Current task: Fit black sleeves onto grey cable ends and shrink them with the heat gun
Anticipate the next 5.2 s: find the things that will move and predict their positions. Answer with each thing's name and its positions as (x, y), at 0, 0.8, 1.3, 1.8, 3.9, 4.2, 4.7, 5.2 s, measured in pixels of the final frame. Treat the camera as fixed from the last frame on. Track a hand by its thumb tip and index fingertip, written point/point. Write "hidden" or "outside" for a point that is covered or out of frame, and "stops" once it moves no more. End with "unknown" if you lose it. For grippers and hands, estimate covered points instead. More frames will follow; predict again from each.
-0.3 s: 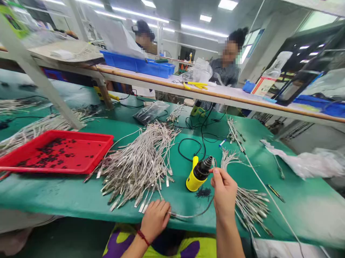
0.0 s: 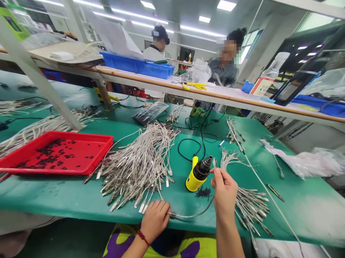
grey braided cable: (198, 214) (202, 215) (210, 210) (219, 212) (218, 203) (218, 203) (220, 204) outside
left hand: (168, 210)/(169, 211) (168, 210)/(169, 211) (168, 211)/(171, 208) (191, 229)/(196, 224) (187, 218)/(193, 214) (187, 218)/(193, 215) (189, 219)/(194, 214) (167, 221)/(170, 236)
right hand: (216, 171)/(211, 173) (221, 173)/(215, 174) (234, 183)/(233, 179) (225, 185)/(222, 176) (221, 176)/(215, 166) (222, 174)/(215, 164) (232, 167)/(230, 158) (219, 236)/(212, 230)

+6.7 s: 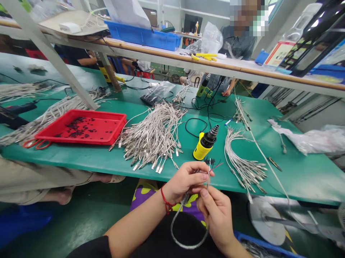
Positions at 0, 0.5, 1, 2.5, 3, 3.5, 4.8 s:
grey braided cable: (188, 247) (188, 247) (189, 250) (186, 257) (186, 254) (185, 253) (187, 257)
left hand: (211, 177)/(211, 177) (209, 174)/(208, 174) (213, 176)/(211, 177) (217, 202)/(207, 190) (221, 206)/(206, 192) (222, 208)/(207, 196) (213, 194)/(208, 184)
right hand: (203, 190)/(197, 202) (202, 193)/(193, 193) (203, 194)/(195, 198) (206, 211)/(195, 219) (204, 211)/(194, 220) (203, 210)/(194, 219) (201, 210)/(192, 218)

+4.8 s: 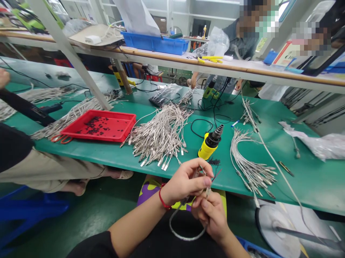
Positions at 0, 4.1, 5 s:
grey braided cable: (187, 239) (166, 234) hidden
left hand: (213, 183)/(209, 176) (203, 175)/(198, 181) (140, 151)/(139, 148)

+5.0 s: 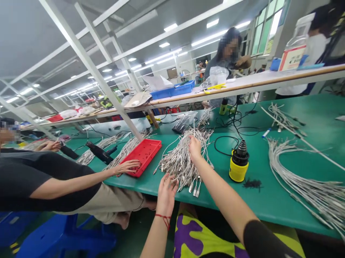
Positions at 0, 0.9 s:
left hand: (171, 176)/(170, 173) (206, 191)/(205, 189)
right hand: (189, 137)/(189, 138) (206, 183)/(206, 180)

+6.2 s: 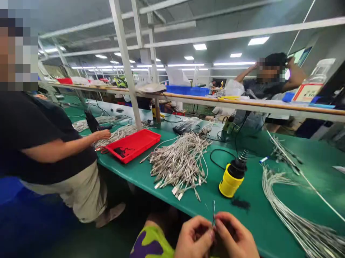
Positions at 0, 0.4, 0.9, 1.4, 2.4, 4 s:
grey braided cable: (213, 225) (205, 219) (199, 215) (197, 210) (199, 215) (169, 207)
small black sleeve: hidden hidden hidden hidden (241, 209) (187, 204)
left hand: (214, 228)/(212, 232) (206, 221)/(204, 230) (199, 216)/(202, 216) (201, 215)/(199, 213) (202, 217)/(203, 215) (167, 202)/(171, 202)
right hand: (214, 220)/(214, 219) (202, 221)/(204, 219) (202, 216)/(201, 218) (240, 207)/(244, 211) (242, 209)/(246, 210) (189, 204)/(193, 199)

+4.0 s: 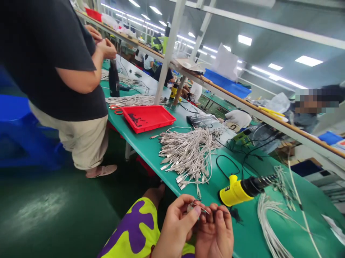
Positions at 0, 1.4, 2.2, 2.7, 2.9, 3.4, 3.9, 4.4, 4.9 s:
grey braided cable: (193, 208) (232, 232) (231, 230) (232, 226) (229, 223) (224, 220) (231, 221) (231, 222) (233, 225)
small black sleeve: (211, 213) (258, 243) (254, 238) (250, 231) (248, 229) (242, 228) (241, 225) (239, 224) (240, 227)
left hand: (201, 207)/(197, 204) (250, 236)/(242, 233) (250, 234)/(242, 230) (249, 232)/(245, 230) (241, 226)/(240, 225) (229, 220)/(240, 231) (236, 223)/(233, 224) (236, 220)/(233, 228) (236, 223)/(236, 228)
right hand: (217, 214)/(218, 210) (268, 255)/(271, 252) (263, 250)/(267, 248) (255, 239)/(255, 232) (253, 238)/(252, 231) (248, 234)/(246, 228) (246, 231)/(246, 226) (243, 230)/(242, 226) (245, 233)/(245, 228)

